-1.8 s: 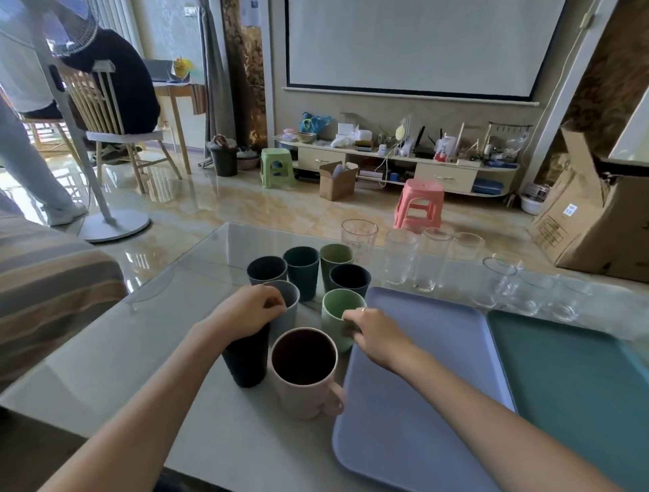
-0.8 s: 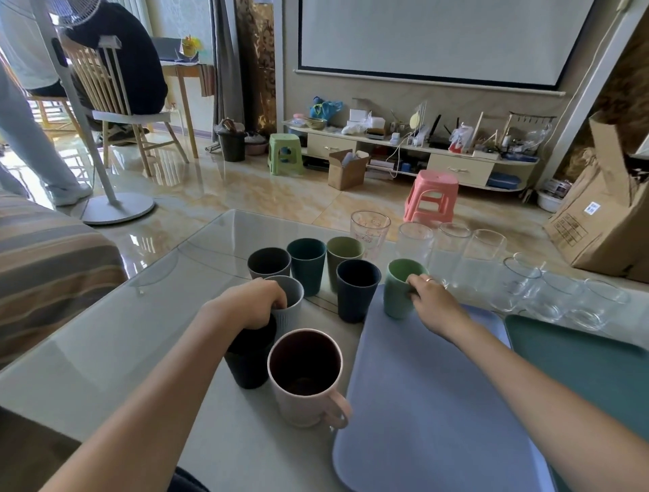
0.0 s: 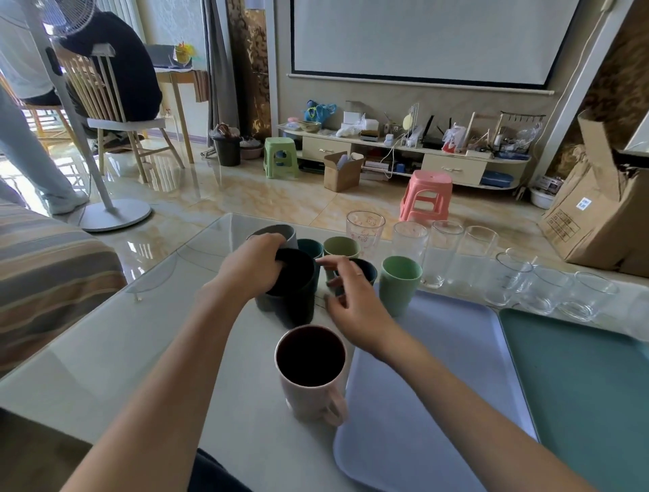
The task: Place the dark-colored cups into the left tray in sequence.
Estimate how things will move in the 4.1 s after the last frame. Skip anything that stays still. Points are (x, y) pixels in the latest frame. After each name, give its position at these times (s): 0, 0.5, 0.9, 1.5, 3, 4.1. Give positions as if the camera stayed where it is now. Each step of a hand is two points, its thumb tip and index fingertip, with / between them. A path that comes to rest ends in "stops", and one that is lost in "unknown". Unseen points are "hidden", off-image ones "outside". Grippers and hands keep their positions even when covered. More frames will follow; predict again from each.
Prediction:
black cup: (291, 287) (368, 286) (412, 319) (398, 316) (398, 306) (398, 306)
light gray-blue ribbed cup: (274, 249) (333, 233) (357, 279) (366, 287) (390, 354) (385, 357)
navy blue cup: (363, 274) (363, 274) (363, 274) hidden (357, 290) (349, 275)
left hand: (276, 256)/(281, 259) (363, 251)/(337, 254) (378, 262)/(353, 265) (386, 276)/(364, 278) (349, 293)/(360, 264) (344, 272)/(337, 272)
right hand: (326, 294)/(315, 261) (343, 318)/(371, 270) (392, 331)/(416, 305) (379, 329)/(402, 303) (379, 383)/(401, 340) (379, 389)/(409, 331)

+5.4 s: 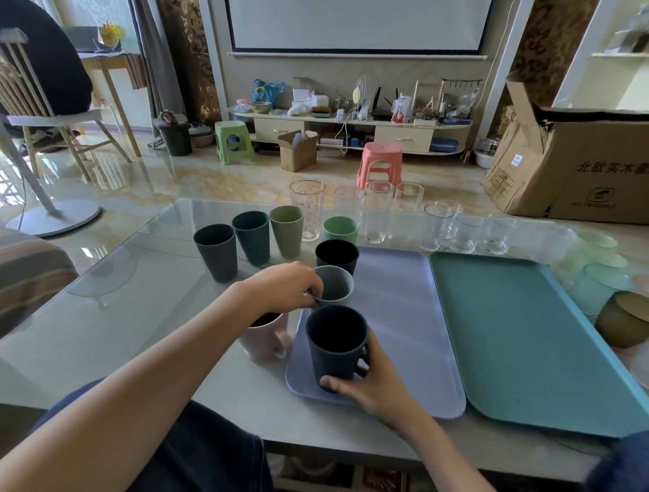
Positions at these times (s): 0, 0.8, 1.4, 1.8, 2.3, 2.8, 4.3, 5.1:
olive green ribbed cup: (287, 231) (287, 231) (287, 231) (280, 227) (347, 167) (375, 239) (376, 228) (376, 228)
dark teal cup: (253, 237) (253, 237) (253, 237) (243, 222) (255, 165) (345, 166) (379, 265) (378, 258)
dark gray cup: (217, 252) (217, 252) (217, 252) (213, 242) (229, 194) (309, 184) (337, 182) (395, 262)
left hand: (319, 300)/(319, 300) (309, 266)/(315, 264) (242, 240)/(247, 225) (243, 239)/(241, 237) (260, 186)/(249, 182) (342, 182)/(329, 175) (361, 192)/(368, 163) (394, 237)/(408, 226)
right hand: (325, 382)/(339, 327) (361, 372)/(354, 327) (309, 225)/(292, 215) (296, 226)/(288, 231) (375, 172)/(369, 163) (386, 238)/(385, 240) (365, 291)/(386, 265) (387, 313)/(405, 282)

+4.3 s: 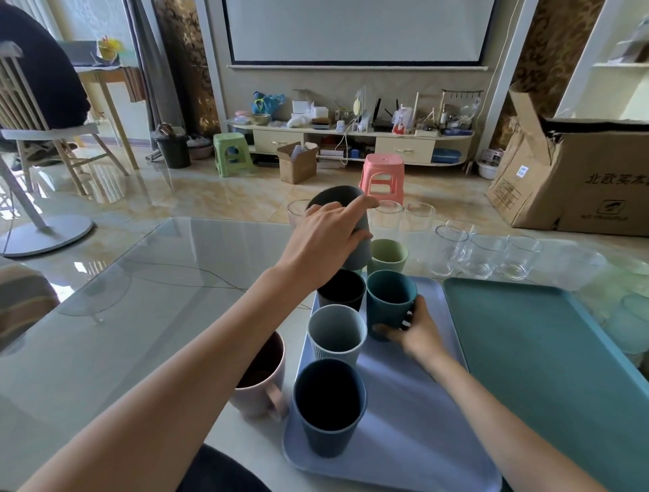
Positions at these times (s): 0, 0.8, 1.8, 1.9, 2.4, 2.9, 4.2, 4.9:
dark gray cup: (345, 225) (415, 330) (395, 354) (397, 342) stops
pink mug: (260, 377) (260, 377) (260, 377) (260, 377) (250, 369) (270, 284) (404, 423) (400, 419)
left hand: (369, 223)/(377, 188) (411, 278)/(427, 264) (319, 303)/(318, 310) (298, 294)/(306, 299) (226, 341)/(229, 346) (215, 267)/(226, 279) (318, 372)/(302, 364) (309, 366)/(298, 369)
right hand: (373, 329)/(397, 297) (401, 363)/(421, 326) (391, 399)/(403, 351) (406, 401)/(421, 340) (371, 339)/(358, 319) (289, 306)/(323, 295) (445, 425)/(447, 421) (434, 407)/(439, 410)

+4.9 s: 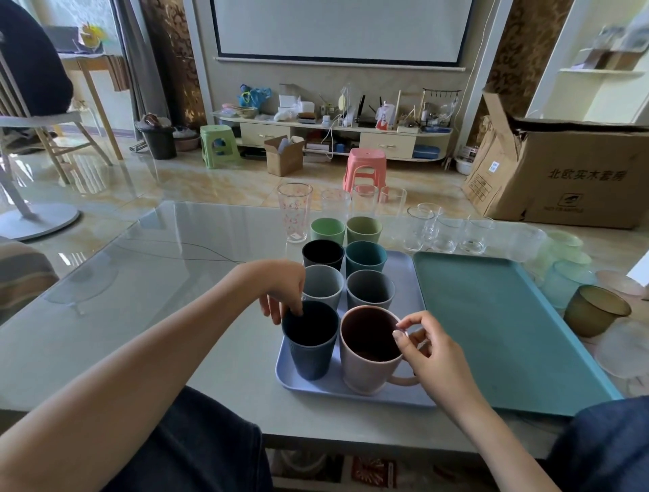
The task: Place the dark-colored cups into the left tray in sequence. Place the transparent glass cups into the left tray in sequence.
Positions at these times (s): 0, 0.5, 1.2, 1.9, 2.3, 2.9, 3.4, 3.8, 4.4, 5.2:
pink mug: (371, 349) (365, 336) stops
glass with pink pattern: (294, 212) (294, 212) (294, 212) (312, 166) (421, 173) (400, 238) (404, 237) (404, 238) (411, 226) (411, 226)
textured clear glass: (335, 205) (335, 205) (335, 205) hidden hidden hidden hidden (339, 204) (369, 157) (434, 257)
left hand: (298, 310)/(289, 312) (283, 267)/(276, 271) (293, 206)/(292, 187) (309, 167)/(306, 165) (426, 152)/(422, 139) (343, 208)/(338, 176) (348, 221)/(334, 179) (352, 215)/(327, 197) (386, 161)/(359, 122) (418, 227)/(401, 226)
right hand: (395, 330)/(398, 331) (414, 279)/(409, 287) (374, 194)/(375, 185) (335, 192)/(344, 158) (393, 189)/(419, 160) (388, 246)/(404, 224) (393, 249)/(409, 226) (393, 249)/(409, 228) (432, 227)/(451, 187) (425, 274)/(434, 242)

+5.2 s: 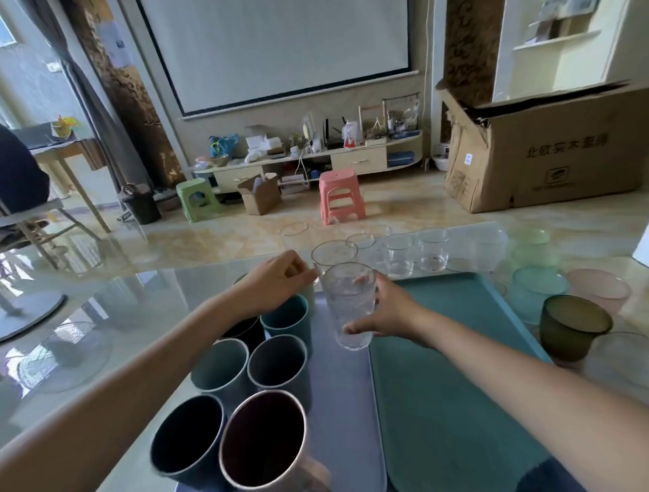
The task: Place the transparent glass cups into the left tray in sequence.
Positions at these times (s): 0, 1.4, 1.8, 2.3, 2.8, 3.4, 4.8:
textured clear glass: (351, 305) (334, 322) (334, 324) (327, 310) stops
tall clear glass: (295, 239) (295, 239) (295, 239) (295, 239) (301, 242) (263, 197) (340, 367)
thin clear glass: (327, 230) (327, 230) (327, 230) (327, 230) (325, 236) (327, 184) (405, 376)
left hand: (321, 276)/(307, 276) (303, 321)/(305, 317) (301, 317)/(303, 316) (279, 241)/(273, 220) (309, 251)/(297, 227) (279, 184)/(249, 153) (362, 365)/(331, 312)
right hand: (340, 330)/(353, 284) (327, 346)/(341, 302) (347, 344)/(349, 306) (337, 219)/(340, 203) (312, 247)/(321, 220) (313, 184)/(333, 147) (377, 407)/(378, 317)

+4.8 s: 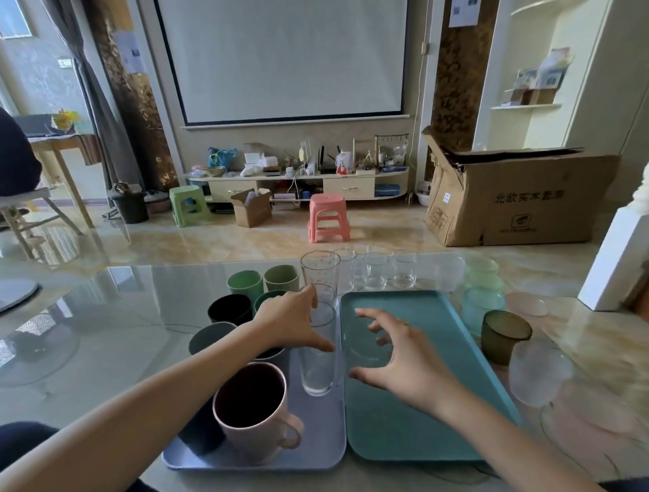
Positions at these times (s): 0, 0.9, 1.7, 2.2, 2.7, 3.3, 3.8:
thin clear glass: (369, 355) (360, 369) (320, 392) (318, 394) (318, 394) (310, 385) (310, 385)
left hand: (336, 346)/(315, 304) (268, 374)/(263, 356) (260, 361)/(255, 359) (260, 362)/(255, 360) (260, 363)/(256, 359) (224, 314)/(223, 313) (228, 272)/(223, 270)
right hand: (346, 371)/(352, 304) (330, 371)/(357, 314) (289, 414)/(310, 349) (290, 410)/(304, 346) (286, 414)/(304, 345) (320, 330)/(322, 323) (351, 272)/(350, 242)

